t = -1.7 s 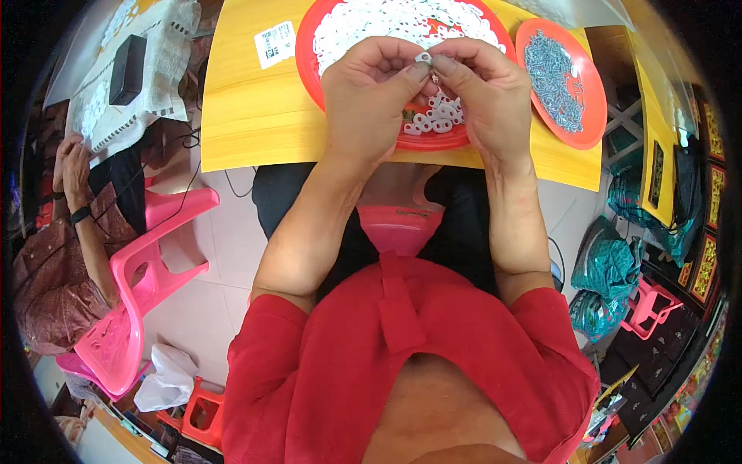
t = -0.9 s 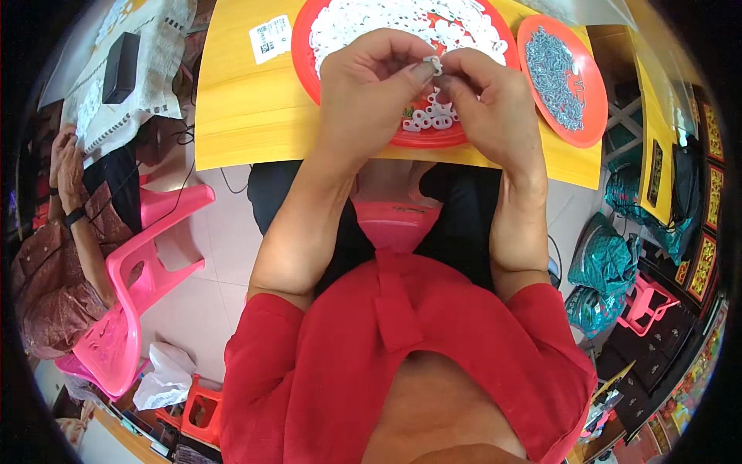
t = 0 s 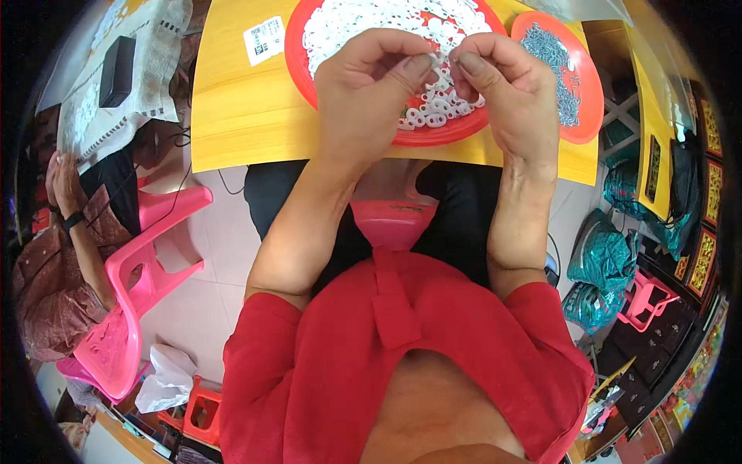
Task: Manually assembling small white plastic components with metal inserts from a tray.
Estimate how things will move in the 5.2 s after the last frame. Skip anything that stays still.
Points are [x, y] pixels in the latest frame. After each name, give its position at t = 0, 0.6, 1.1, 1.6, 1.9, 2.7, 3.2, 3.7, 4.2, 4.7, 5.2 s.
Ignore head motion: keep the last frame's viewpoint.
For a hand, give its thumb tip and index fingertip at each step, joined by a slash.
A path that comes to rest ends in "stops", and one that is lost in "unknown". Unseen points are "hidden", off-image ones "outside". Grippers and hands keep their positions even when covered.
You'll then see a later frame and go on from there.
white plastic shell piece: [434, 58] [439, 58] [437, 63] [426, 60] [376, 26] [373, 33] [379, 35] [401, 44] [408, 47] [414, 47] [418, 56]
white plastic cover piece: hidden hidden hidden hidden hidden hidden [434, 14] [440, 29] [428, 36] [418, 38] [423, 51]
small metal pin: [453, 58] [443, 56] [440, 64] [429, 62] hidden hidden hidden hidden hidden hidden hidden
left hand: [429, 61]/[431, 53] [433, 60]/[435, 50] [429, 65]/[433, 57] [421, 62]/[425, 57] [369, 30]/[370, 22] [362, 31]/[366, 22] [368, 33]/[372, 26] [396, 41]/[398, 38] [404, 48]/[404, 41] [408, 46]/[408, 40] [428, 61]/[430, 34]
right hand: [462, 58]/[453, 58] [458, 56]/[450, 53] [449, 66]/[448, 62] [441, 63]/[434, 61] [481, 25]/[479, 14] [451, 20]/[446, 7] [438, 17]/[438, 10] [451, 32]/[445, 19] [439, 44]/[437, 32] [433, 45]/[427, 34] [439, 50]/[433, 43]

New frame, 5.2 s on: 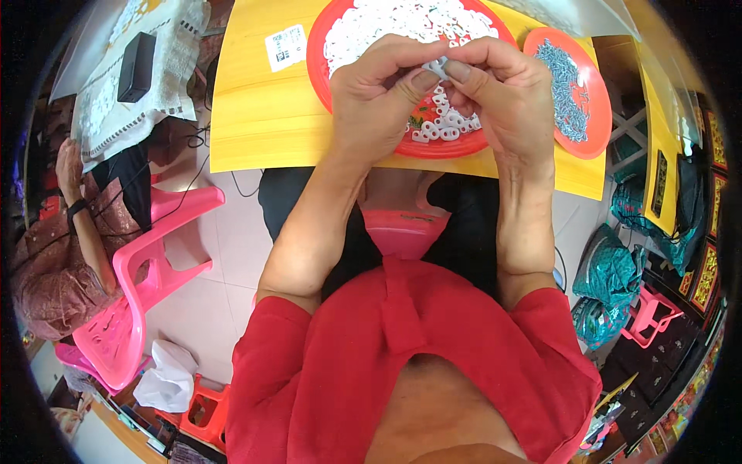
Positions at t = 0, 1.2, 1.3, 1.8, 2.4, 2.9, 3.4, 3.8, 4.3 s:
white plastic shell piece: [434, 71] [436, 63] [435, 64] [438, 80] [435, 54] [431, 52] hidden hidden hidden
white plastic cover piece: [438, 66] [440, 59] [438, 61] [439, 76] [436, 51] [433, 50] hidden hidden hidden
left hand: [443, 75]/[445, 50] [429, 63]/[438, 42] [427, 63]/[437, 42] [431, 75]/[440, 58] [435, 73]/[424, 41] [429, 64]/[426, 48] [414, 105]/[412, 85] [408, 103]/[410, 92] [413, 74]/[419, 62]
right hand: [454, 65]/[448, 59] [459, 62]/[449, 45] [457, 62]/[448, 51] [455, 77]/[446, 70] [458, 56]/[447, 46] [452, 56]/[441, 44] unknown

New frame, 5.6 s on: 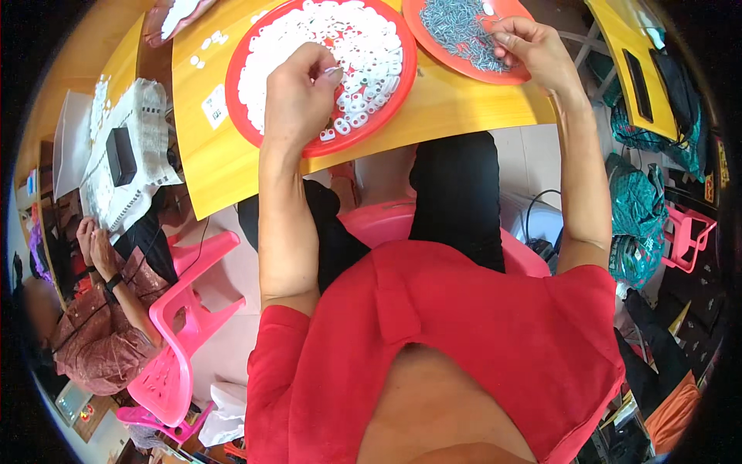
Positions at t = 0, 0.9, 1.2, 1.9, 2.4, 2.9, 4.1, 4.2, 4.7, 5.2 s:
white plastic shell piece: [333, 71] [316, 85] [318, 86] [314, 87] [313, 86] [315, 86] [314, 74] [312, 73] [318, 74] [311, 80]
small metal pin: hidden hidden hidden hidden hidden hidden [336, 55] [330, 58] [319, 69] [311, 76]
left hand: [333, 77]/[332, 74] [325, 86]/[320, 79] [326, 87]/[321, 79] [322, 87]/[315, 80] [321, 86]/[315, 80] [322, 86]/[315, 80] [318, 76]/[317, 65] [318, 76]/[317, 65] [322, 77]/[322, 68] [313, 79]/[312, 74]
right hand: [500, 33]/[494, 36] [489, 51]/[483, 44] [491, 58]/[490, 57] [493, 47]/[488, 44] [498, 44]/[487, 33] [481, 60]/[476, 56] [348, 46]/[335, 50] [344, 50]/[333, 53] [329, 60]/[323, 65] [320, 68]/[314, 69]

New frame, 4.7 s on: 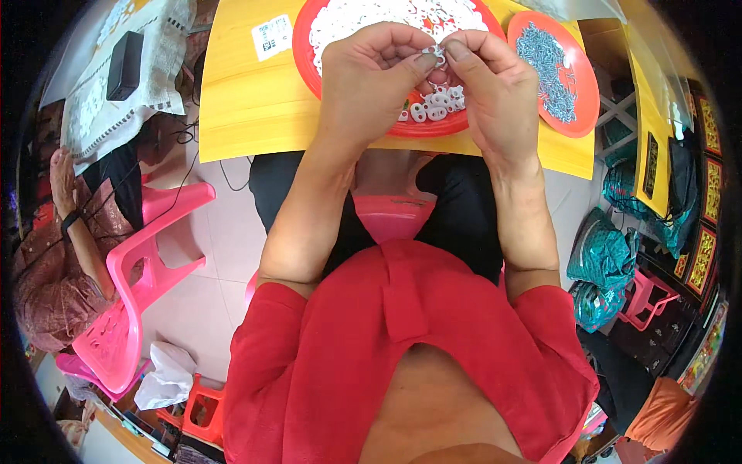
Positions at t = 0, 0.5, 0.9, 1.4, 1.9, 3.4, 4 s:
white plastic shell piece: [431, 51] [420, 52] [413, 34] [401, 31] [389, 28] [425, 49] [431, 50]
white plastic cover piece: hidden hidden hidden [400, 65] [432, 48] hidden [437, 44]
small metal pin: [441, 48] [422, 49] hidden hidden hidden hidden hidden
left hand: [435, 56]/[438, 48] [422, 52]/[423, 47] [412, 38]/[414, 28] [341, 18]/[338, 2] [387, 36]/[386, 15] [423, 56]/[425, 36] [428, 51]/[430, 33]
right hand: [457, 46]/[446, 46] [437, 46]/[427, 44] [441, 28]/[429, 24] [415, 66]/[412, 58] [449, 49]/[432, 30] unknown

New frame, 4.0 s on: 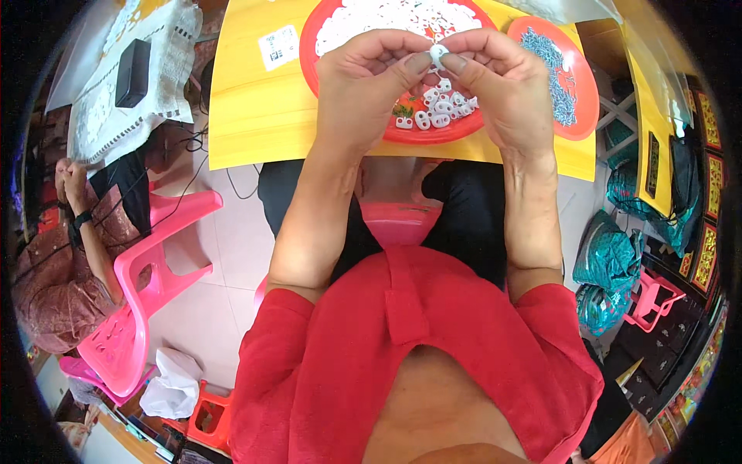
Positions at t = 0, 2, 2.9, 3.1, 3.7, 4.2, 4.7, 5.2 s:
white plastic cover piece: hidden [378, 86] [392, 66] [388, 62] [386, 58] [407, 53] [422, 88] [422, 88]
small metal pin: hidden hidden hidden hidden hidden [544, 70] [505, 58] [455, 48]
left hand: [430, 60]/[432, 43] [388, 95]/[386, 79] [391, 70]/[395, 57] [387, 68]/[391, 55] [386, 61]/[388, 54] [403, 61]/[413, 37] [381, 73]/[387, 60] [384, 67]/[394, 52]

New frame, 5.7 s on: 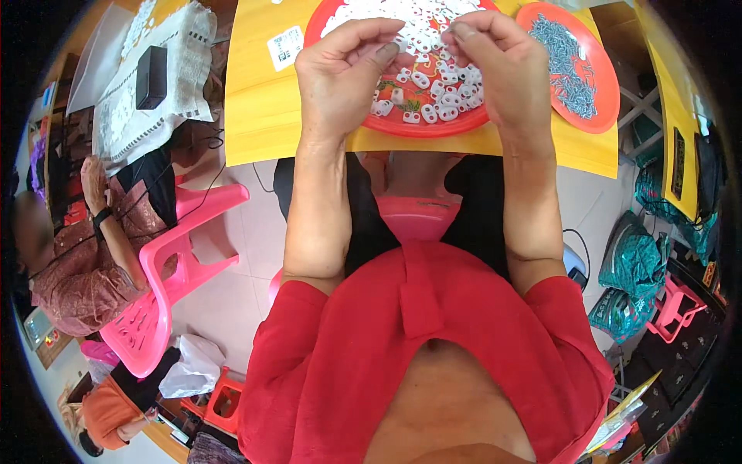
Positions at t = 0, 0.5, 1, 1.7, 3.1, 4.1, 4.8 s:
white plastic cover piece: [421, 80] [421, 80] [421, 80] hidden [421, 79] [430, 26] [436, 30]
white plastic shell piece: [399, 41] [409, 39] [400, 40] [415, 46] [357, 29] [400, 40] [414, 46]
small metal pin: [449, 29] [423, 37] [423, 38] [425, 41] hidden hidden hidden
left hand: [395, 47]/[401, 29] [405, 46]/[405, 34] [394, 46]/[395, 32] [414, 53]/[416, 42] [350, 26]/[349, 15] [398, 48]/[404, 32] [415, 52]/[418, 39]
right hand: [465, 29]/[456, 25] [442, 37]/[431, 38] [436, 40]/[431, 33] [440, 40]/[432, 42] [436, 75]/[443, 67] [448, 32]/[440, 19] [457, 29]/[452, 18]

